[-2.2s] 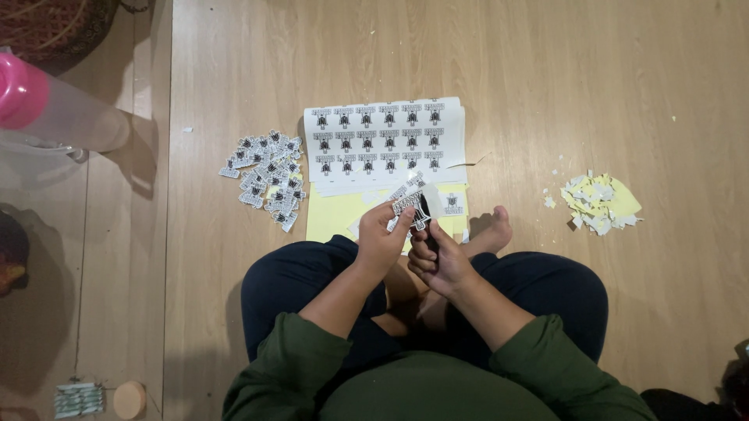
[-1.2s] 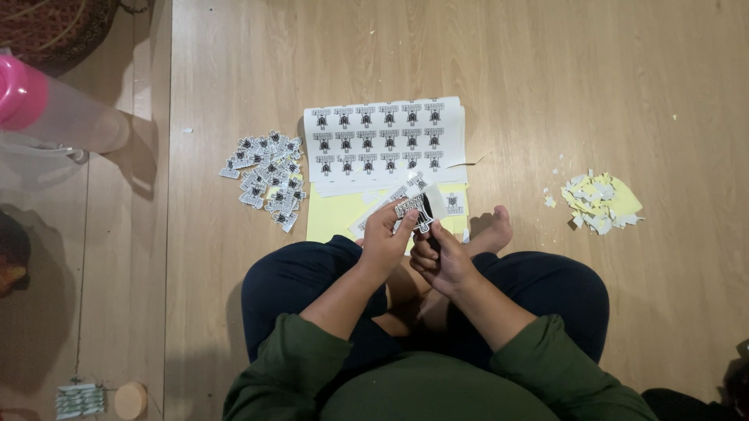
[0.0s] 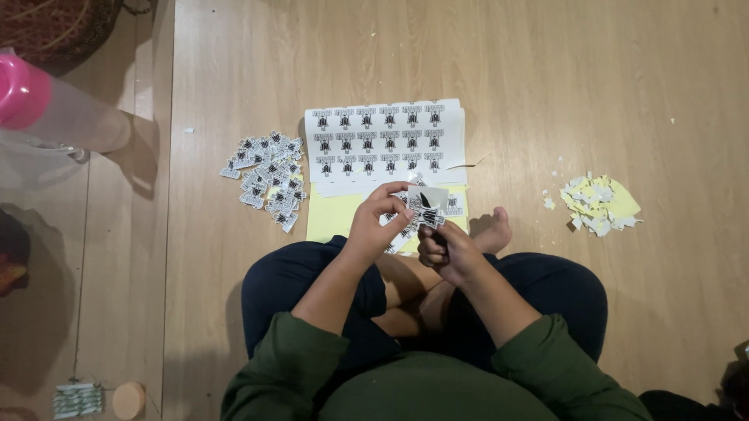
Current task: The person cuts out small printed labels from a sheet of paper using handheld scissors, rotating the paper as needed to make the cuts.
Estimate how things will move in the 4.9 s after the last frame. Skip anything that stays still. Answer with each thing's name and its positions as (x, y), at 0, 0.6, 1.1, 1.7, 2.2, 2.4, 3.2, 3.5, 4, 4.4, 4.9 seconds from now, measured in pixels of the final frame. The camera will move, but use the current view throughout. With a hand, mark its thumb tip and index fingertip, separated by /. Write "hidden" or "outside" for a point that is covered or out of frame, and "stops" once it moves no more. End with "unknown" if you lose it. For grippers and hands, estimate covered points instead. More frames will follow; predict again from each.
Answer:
left hand: (413, 215)/(404, 223) (405, 202)/(405, 214) (406, 204)/(406, 218) (410, 207)/(408, 218) (417, 216)/(405, 225) (423, 216)/(407, 229) (422, 216)/(409, 238) stops
right hand: (439, 220)/(431, 229) (435, 219)/(429, 234) (436, 219)/(428, 235) (440, 217)/(430, 235) (442, 223)/(433, 232) (446, 219)/(449, 251) (443, 219)/(442, 242) stops

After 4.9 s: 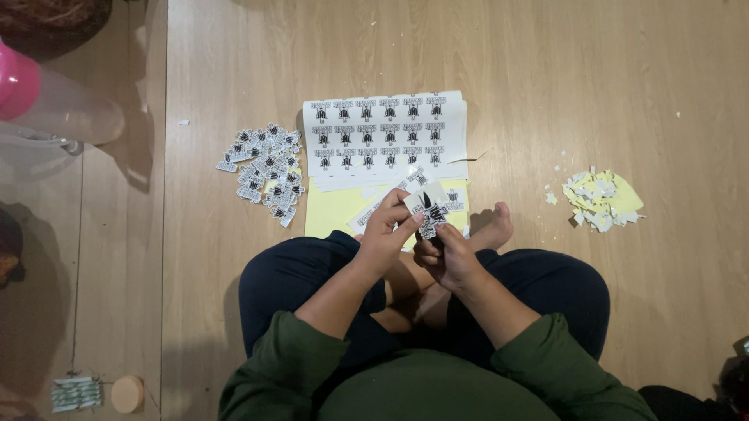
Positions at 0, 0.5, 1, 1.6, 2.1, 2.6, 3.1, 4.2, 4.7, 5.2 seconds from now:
black thread snips: (433, 220) (432, 219) (432, 218) (434, 213) (434, 220) (435, 214) (425, 210) (419, 213) stops
small printed label: (427, 208) (427, 208) (429, 208) (421, 205) (404, 200) (382, 191) (389, 194) (394, 196) stops
left hand: (424, 216)/(407, 241) (424, 217)/(419, 239) (423, 216)/(411, 238) (415, 213)/(401, 235) (401, 202)/(391, 199) (380, 189)/(376, 188) (390, 191)/(387, 201) (395, 194)/(390, 204) stops
right hand: (440, 221)/(441, 240) (444, 220)/(434, 236) (440, 220)/(438, 235) (441, 210)/(438, 229) (445, 206)/(429, 228) (448, 201)/(409, 206) (434, 210)/(416, 224) (427, 220)/(416, 221) (427, 220)/(415, 224) (428, 219)/(418, 227)

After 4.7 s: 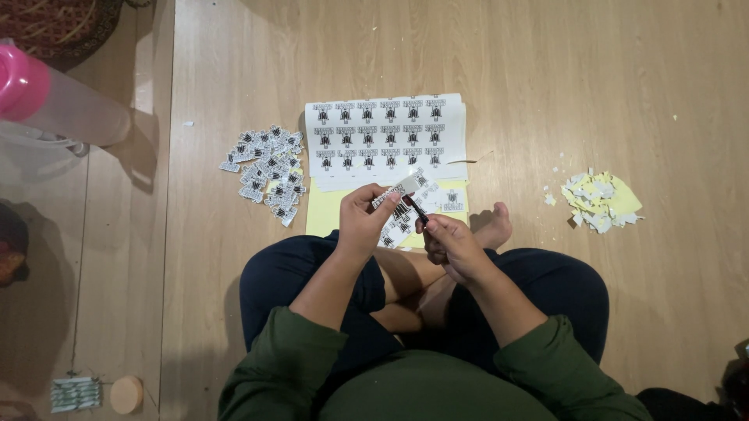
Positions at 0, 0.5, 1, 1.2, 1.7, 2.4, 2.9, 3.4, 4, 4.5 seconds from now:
small printed label: (397, 198) (397, 198) (398, 198) (398, 198) (398, 198) (399, 200) (408, 201) (414, 203) stops
left hand: (398, 198)/(394, 207) (398, 197)/(395, 206) (399, 198)/(396, 205) (399, 198)/(394, 205) (398, 197)/(394, 206) (399, 197)/(395, 206) (411, 201)/(405, 216) (415, 205)/(412, 220) (419, 210)/(416, 230) (412, 204)/(412, 215)

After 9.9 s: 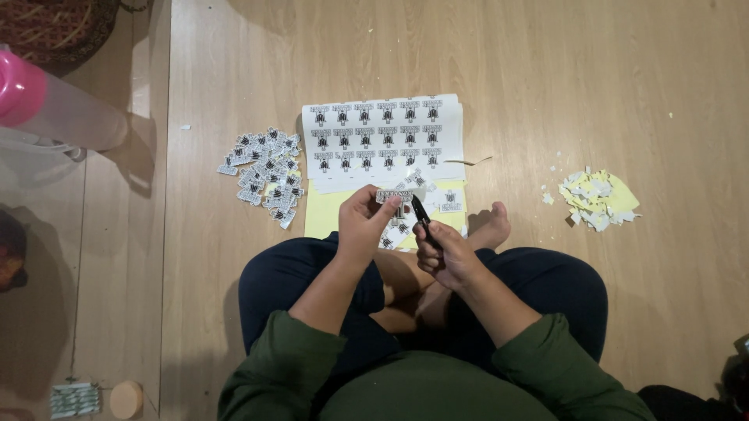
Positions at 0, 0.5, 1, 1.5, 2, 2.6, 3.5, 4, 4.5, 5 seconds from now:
small printed label: (397, 201) (393, 201) (393, 201) (394, 201) (395, 202) (394, 203) (395, 203) (403, 206) (411, 207) (411, 208)
left hand: (399, 199)/(393, 205) (397, 194)/(389, 206) (397, 195)/(389, 206) (397, 194)/(389, 206) (398, 195)/(392, 206) (397, 196)/(392, 207) (397, 195)/(386, 210) (407, 202)/(400, 214) (418, 208)/(408, 221) (415, 209)/(407, 223)

